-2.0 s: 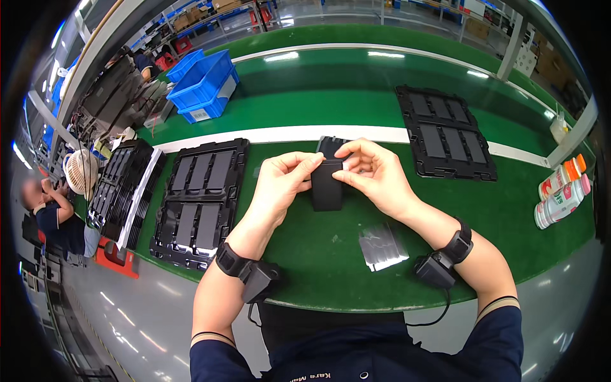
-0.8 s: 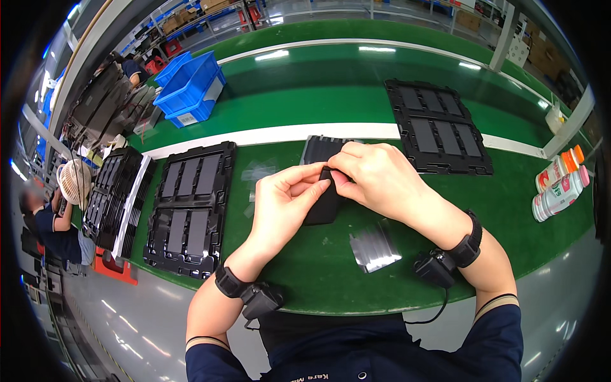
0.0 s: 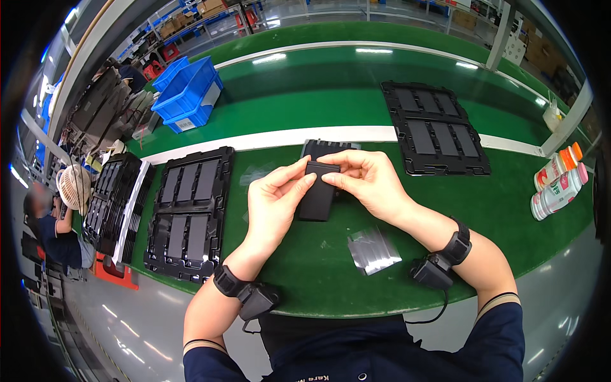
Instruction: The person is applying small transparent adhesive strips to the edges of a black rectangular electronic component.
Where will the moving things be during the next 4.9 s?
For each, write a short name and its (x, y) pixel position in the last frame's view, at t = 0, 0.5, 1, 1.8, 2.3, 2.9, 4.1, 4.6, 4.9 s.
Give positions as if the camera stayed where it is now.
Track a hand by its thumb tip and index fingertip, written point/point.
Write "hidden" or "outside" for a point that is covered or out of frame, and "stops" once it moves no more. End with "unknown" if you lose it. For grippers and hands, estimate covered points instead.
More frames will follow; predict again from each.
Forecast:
black rectangular battery: (318, 192) (313, 187) (326, 179) (326, 266) (327, 266) (326, 266) (328, 260) (333, 204) (322, 197)
transparent adhesive strip sheet: (373, 250) (373, 250) (373, 250) (370, 246) (370, 245) (369, 245) (367, 243) (351, 150) (320, 143)
left hand: (313, 179)/(310, 159) (296, 164)/(303, 149) (296, 183)/(328, 166) (318, 290)/(337, 268) (318, 291)/(338, 268) (318, 291)/(338, 268) (318, 284)/(334, 261) (334, 208)/(292, 145) (330, 189)/(327, 169)
right hand: (327, 179)/(320, 162) (327, 173)/(325, 159) (343, 165)/(332, 140) (388, 274)/(377, 262) unknown

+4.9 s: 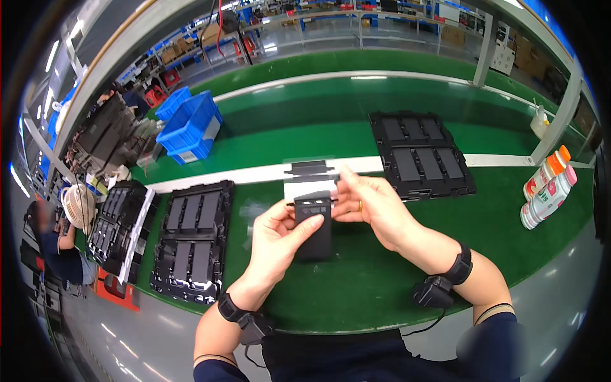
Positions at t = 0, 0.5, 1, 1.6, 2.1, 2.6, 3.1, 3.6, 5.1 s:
black rectangular battery: (313, 228) (309, 221) (303, 220) (319, 227) (317, 227) (319, 228) (313, 212) (284, 226) (311, 224)
transparent adhesive strip sheet: (311, 180) (295, 178) (301, 188) (306, 174) (327, 186) (336, 189) (331, 176) hidden (336, 231)
left hand: (321, 221)/(318, 203) (313, 215)/(309, 202) (309, 221)/(306, 206) (311, 222)/(305, 199) (321, 233)/(318, 209) (323, 231)/(321, 215) (298, 226)/(300, 209) (279, 218)/(272, 192) (307, 220)/(301, 201)
right hand: (348, 168)/(326, 195) (332, 206)/(322, 196) (321, 249)/(316, 199) (328, 207)/(325, 201) (317, 230)/(323, 221) (326, 223)/(328, 220) (321, 215)/(328, 186) (336, 209)/(339, 207) (330, 220)/(323, 196)

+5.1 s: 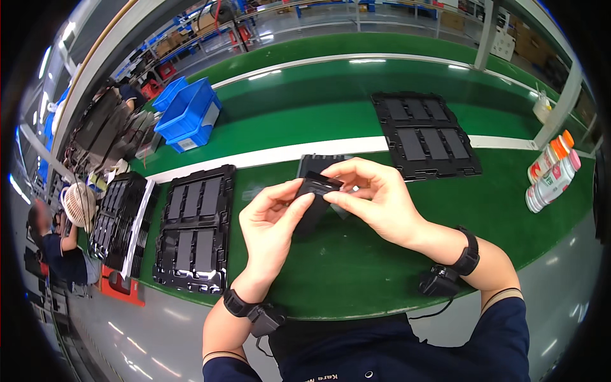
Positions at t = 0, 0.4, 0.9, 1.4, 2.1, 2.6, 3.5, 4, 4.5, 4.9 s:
black rectangular battery: (313, 204) (308, 208) (302, 208) (308, 210) (313, 212) (296, 208) (300, 218) stops
left hand: (308, 201)/(301, 181) (306, 204)/(300, 184) (299, 201)/(290, 180) (305, 201)/(291, 167) (312, 197)/(291, 164) (290, 187)/(272, 162) (297, 193)/(280, 169) (300, 195)/(276, 163) (291, 189)/(286, 165) (291, 191)/(288, 165)
right hand: (332, 199)/(324, 174) (332, 199)/(317, 178) (333, 206)/(316, 184) (332, 189)/(323, 191) (330, 180)/(330, 199) (331, 192)/(324, 169) (340, 200)/(333, 194) (324, 192)/(319, 193) (325, 214)/(321, 191) (334, 177)/(328, 200)

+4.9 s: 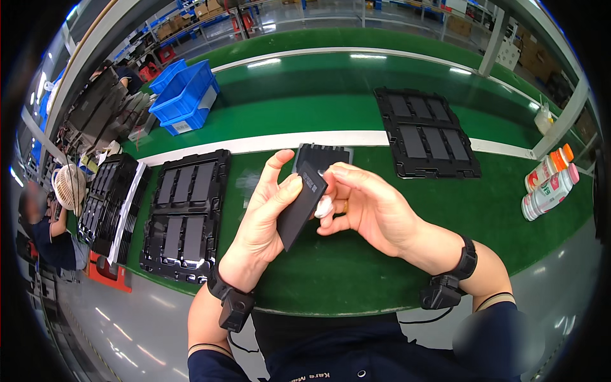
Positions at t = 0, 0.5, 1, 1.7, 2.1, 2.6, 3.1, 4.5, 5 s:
black rectangular battery: (301, 204) (302, 207) (303, 202) (313, 203) (309, 204) (301, 200) (318, 207) (331, 183) (150, 227)
left hand: (293, 179)/(290, 152) (298, 186)/(297, 154) (296, 179)/(284, 149) (317, 204)/(292, 162) (317, 204)/(297, 169) (315, 200)/(303, 175) (306, 184)/(307, 172) (327, 195)/(327, 181) (148, 231)/(146, 225)
right hand: (340, 167)/(332, 191) (334, 174)/(326, 194) (338, 170)/(329, 186) (334, 200)/(320, 174) (335, 201)/(319, 181) (324, 210)/(313, 187) (327, 195)/(320, 178) (348, 168)/(339, 157) (331, 213)/(323, 201)

